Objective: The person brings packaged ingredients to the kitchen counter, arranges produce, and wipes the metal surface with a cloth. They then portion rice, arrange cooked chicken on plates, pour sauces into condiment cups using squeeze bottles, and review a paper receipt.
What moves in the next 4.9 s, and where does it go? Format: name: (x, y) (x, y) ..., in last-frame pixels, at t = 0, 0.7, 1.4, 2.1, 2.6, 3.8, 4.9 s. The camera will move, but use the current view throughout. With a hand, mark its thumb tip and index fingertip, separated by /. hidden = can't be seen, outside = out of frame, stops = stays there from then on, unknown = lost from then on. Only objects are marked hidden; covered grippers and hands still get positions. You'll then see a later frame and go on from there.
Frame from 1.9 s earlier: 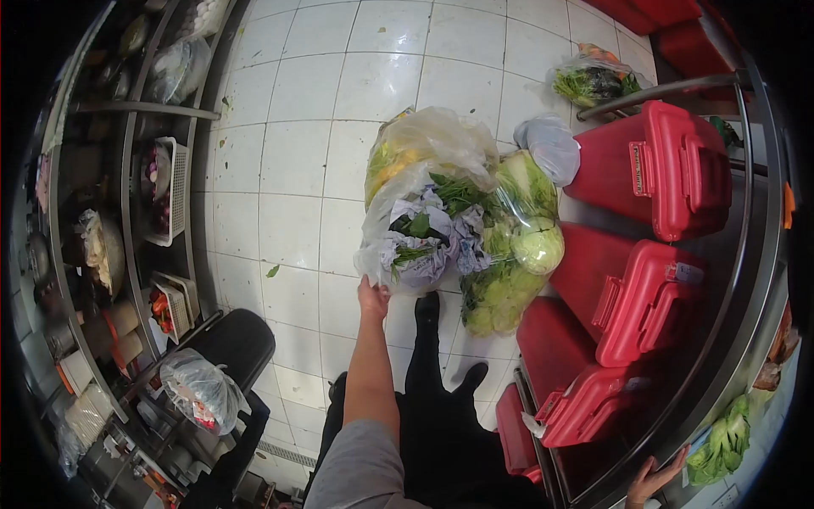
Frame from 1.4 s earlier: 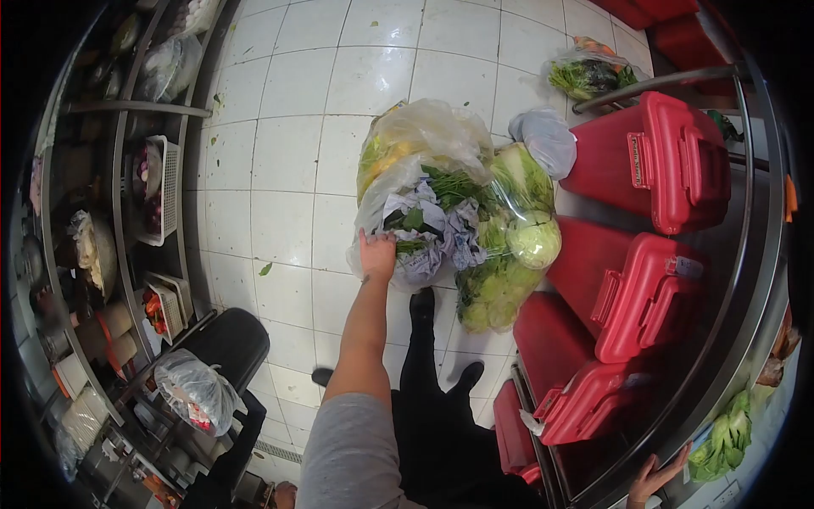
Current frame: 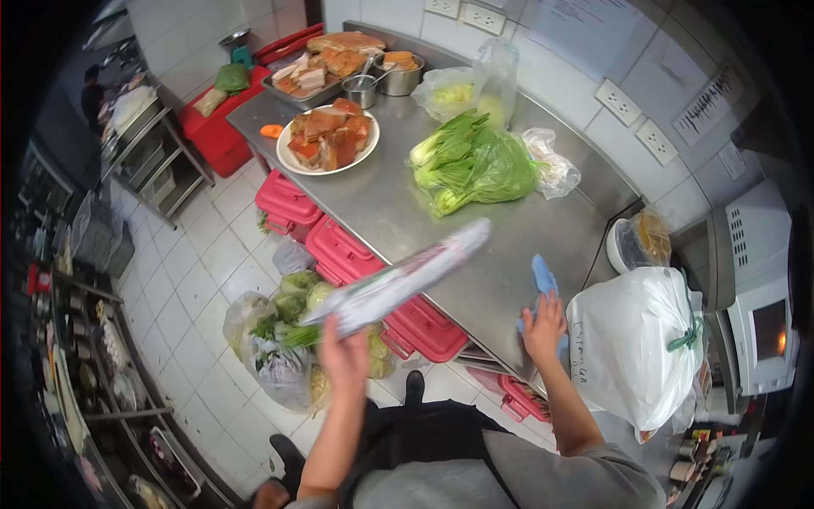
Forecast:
green onion bundle in red-printed newspaper: (397, 280) (498, 296) (484, 267) stops
green onion bundle in blue-printed newspaper: (266, 330) (266, 330) (266, 330) (275, 337) (236, 324) (229, 449) (496, 278)
blue cloth: (544, 290) (536, 333) stops
left hand: (332, 319)/(337, 305) (320, 376)/(309, 370) (279, 364)/(277, 370) (267, 347)/(262, 339) (227, 336)/(224, 323) (200, 471)/(187, 458) (457, 454)/(479, 441)
right hand: (524, 313)/(542, 295) (504, 325)/(525, 303) (488, 333)/(507, 309) (481, 333)/(499, 307) (485, 329)/(506, 306) (346, 418)/(331, 394) (485, 287)/(514, 258)

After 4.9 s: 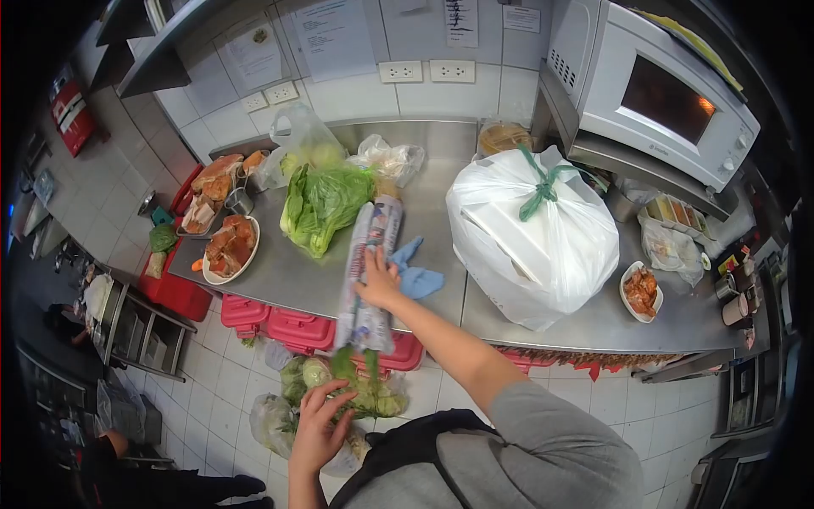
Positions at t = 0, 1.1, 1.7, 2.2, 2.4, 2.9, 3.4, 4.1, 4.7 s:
white plastic bag with green tie: (532, 237) (525, 240) (493, 316) (252, 298) (221, 298) (232, 245) (245, 246) (253, 253) (253, 253)
blue cloth: (415, 271) (415, 271) (415, 271) (415, 271) (415, 271) (415, 271) (420, 285) (445, 190) (443, 419)
left hand: (350, 414)/(353, 395) (324, 426)/(330, 411) (417, 413)/(427, 379) (246, 376)/(264, 359) (223, 349)/(241, 340) (235, 285)/(258, 281) (233, 300)/(254, 298) (306, 385)/(311, 387) (372, 420)/(372, 419)
right hand: (358, 285)/(371, 250) (532, 214)/(546, 194) (459, 194)/(499, 181) (142, 209)/(156, 198) (162, 243)/(170, 238) (185, 223)/(188, 215) (403, 304)/(406, 284) (428, 206)/(415, 195) (463, 408)/(445, 385)

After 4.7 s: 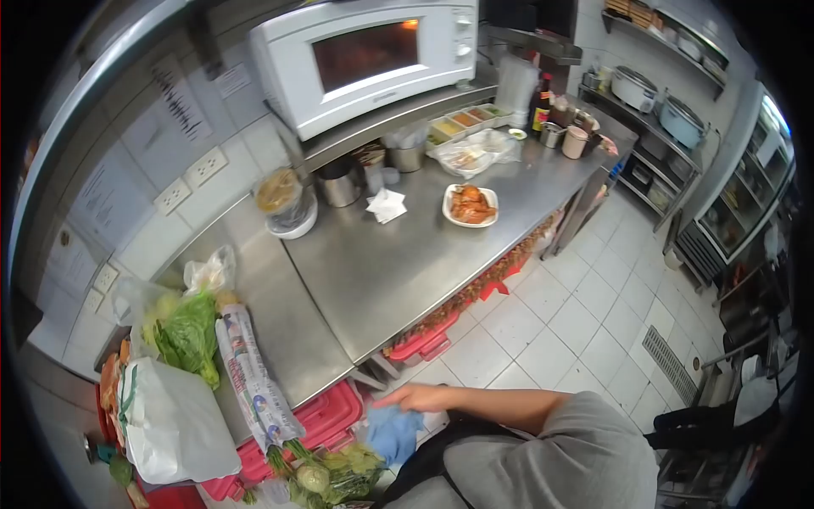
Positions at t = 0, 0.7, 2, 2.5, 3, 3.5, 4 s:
blue cloth: (393, 430) (564, 223) (569, 177) (547, 184) (510, 184) (548, 181) (548, 181)
square white dish of cooked chicken: (471, 206) (471, 206) (541, 151) (544, 144) (544, 144) (540, 144) (534, 147)
large white bowl of fried rice: hidden hidden hidden (557, 151) (557, 151) (467, 186) (485, 177)
left hand: (362, 474)/(365, 472) (474, 261)/(449, 251) (542, 159)/(531, 163) (555, 201)/(550, 212) (548, 261)/(528, 266) (439, 237)/(433, 244) (456, 238)/(445, 244)
right hand: (402, 410)/(372, 406) (567, 213)/(541, 196) (570, 173)/(559, 165) (555, 184)/(551, 188) (513, 192)/(506, 189) (562, 142)/(555, 138) (552, 121)/(549, 116)

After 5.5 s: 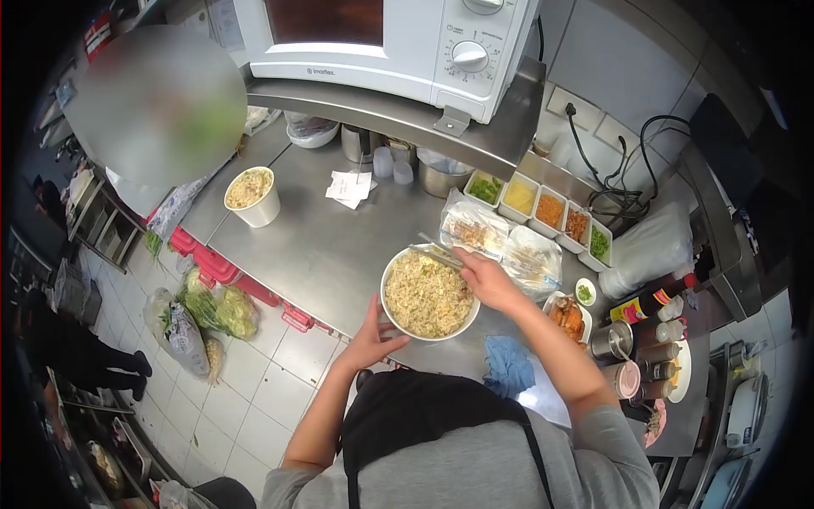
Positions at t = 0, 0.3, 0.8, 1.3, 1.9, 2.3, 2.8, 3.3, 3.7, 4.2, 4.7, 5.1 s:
large white bowl of fried rice: (430, 294) (428, 288) (429, 287) (413, 297) (428, 291) (434, 290) (439, 293) (434, 309) (429, 324) (429, 316) (425, 286) (421, 285)
small metal tongs: (439, 253) (448, 301) (456, 285) (469, 292) (449, 288) (438, 301) (522, 322) (589, 337) (628, 345) stops
squeeze bottle of reddish-brown sauce: hidden hidden hidden hidden hidden hidden hidden hidden hidden (676, 339) (660, 343) (677, 343)
left hand: (405, 335)/(379, 293) (410, 335)/(380, 287) (410, 336)/(380, 288) (406, 337)/(379, 289) (409, 337)/(384, 292) (406, 333)/(378, 296) (405, 326)/(407, 309) (402, 343)/(397, 317) (399, 353)/(396, 329) (403, 350)/(409, 328) (440, 331)/(436, 314) (459, 355)/(464, 339)
right hand: (461, 274)/(452, 253) (466, 309)/(454, 290) (473, 294)/(464, 276) (482, 301)/(475, 283) (477, 302)/(469, 283) (469, 317)/(459, 295) (591, 335)/(591, 316) (595, 320)/(600, 313) (446, 296)/(442, 277) (517, 358)/(516, 339) (653, 344)/(669, 335) (676, 333)/(689, 327)

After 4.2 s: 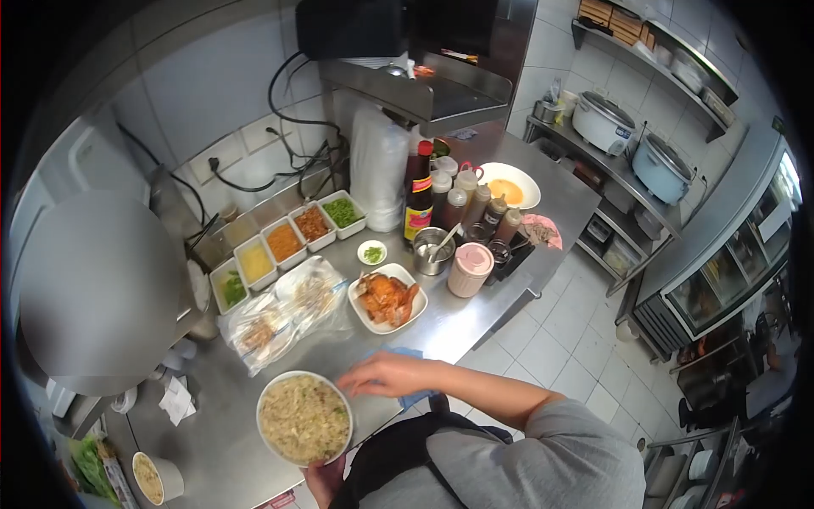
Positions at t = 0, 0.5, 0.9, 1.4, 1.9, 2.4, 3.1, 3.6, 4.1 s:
large white bowl of fried rice: (304, 419) (277, 406) stops
squeeze bottle of reddish-brown sauce: (454, 210) (462, 207) (470, 196) (467, 288) (442, 290) (470, 219) (462, 215) stops
left hand: (321, 458)/(309, 437) (321, 418)/(308, 409) (351, 412)/(339, 401) (346, 399)/(349, 392) (349, 403)/(352, 396) (349, 399)/(354, 393) (342, 397)/(346, 389) stops
right hand: (362, 389)/(344, 381) (459, 214)/(463, 191) (461, 190)/(467, 171) (443, 295)/(441, 269) (425, 304)/(425, 281) (457, 221)/(456, 194) (452, 215)/(464, 193) (478, 242)/(458, 233) (465, 300)/(444, 293)

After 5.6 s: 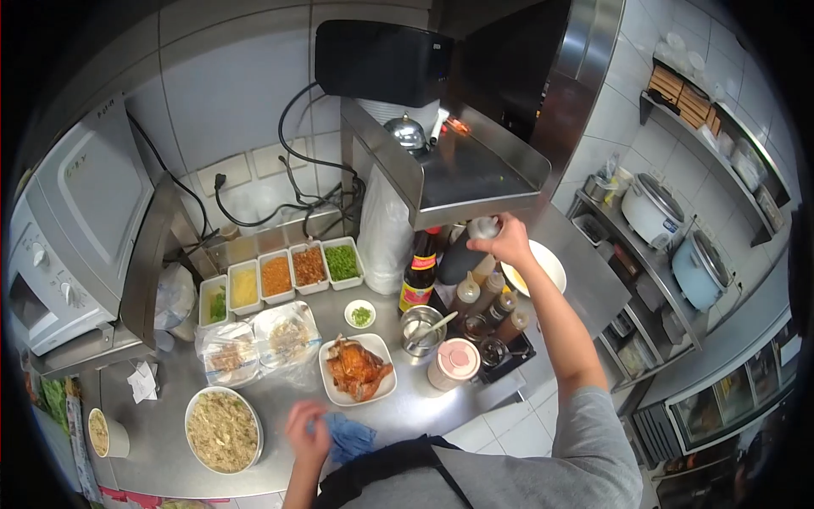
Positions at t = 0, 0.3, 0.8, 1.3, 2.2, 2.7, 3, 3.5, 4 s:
large squeeze bottle of dark sauce: (466, 251) (497, 251) (473, 332) (419, 403) (430, 382) (524, 245) (465, 244) (455, 249) (436, 258)
left hand: (317, 418)/(324, 412) (480, 312)/(478, 257) (476, 383)/(436, 309) (305, 438)/(308, 425) (324, 442)/(326, 430) (334, 436)/(334, 423) (336, 438)/(334, 424) (332, 438)/(328, 423) (338, 396)/(333, 373)
right hand: (474, 244)/(490, 219) (505, 253)/(525, 223) (439, 366)/(459, 301) (394, 415)/(408, 375) (419, 393)/(420, 346) (531, 230)/(551, 217) (460, 230)/(483, 207) (444, 278)/(448, 239) (463, 295)/(457, 260)

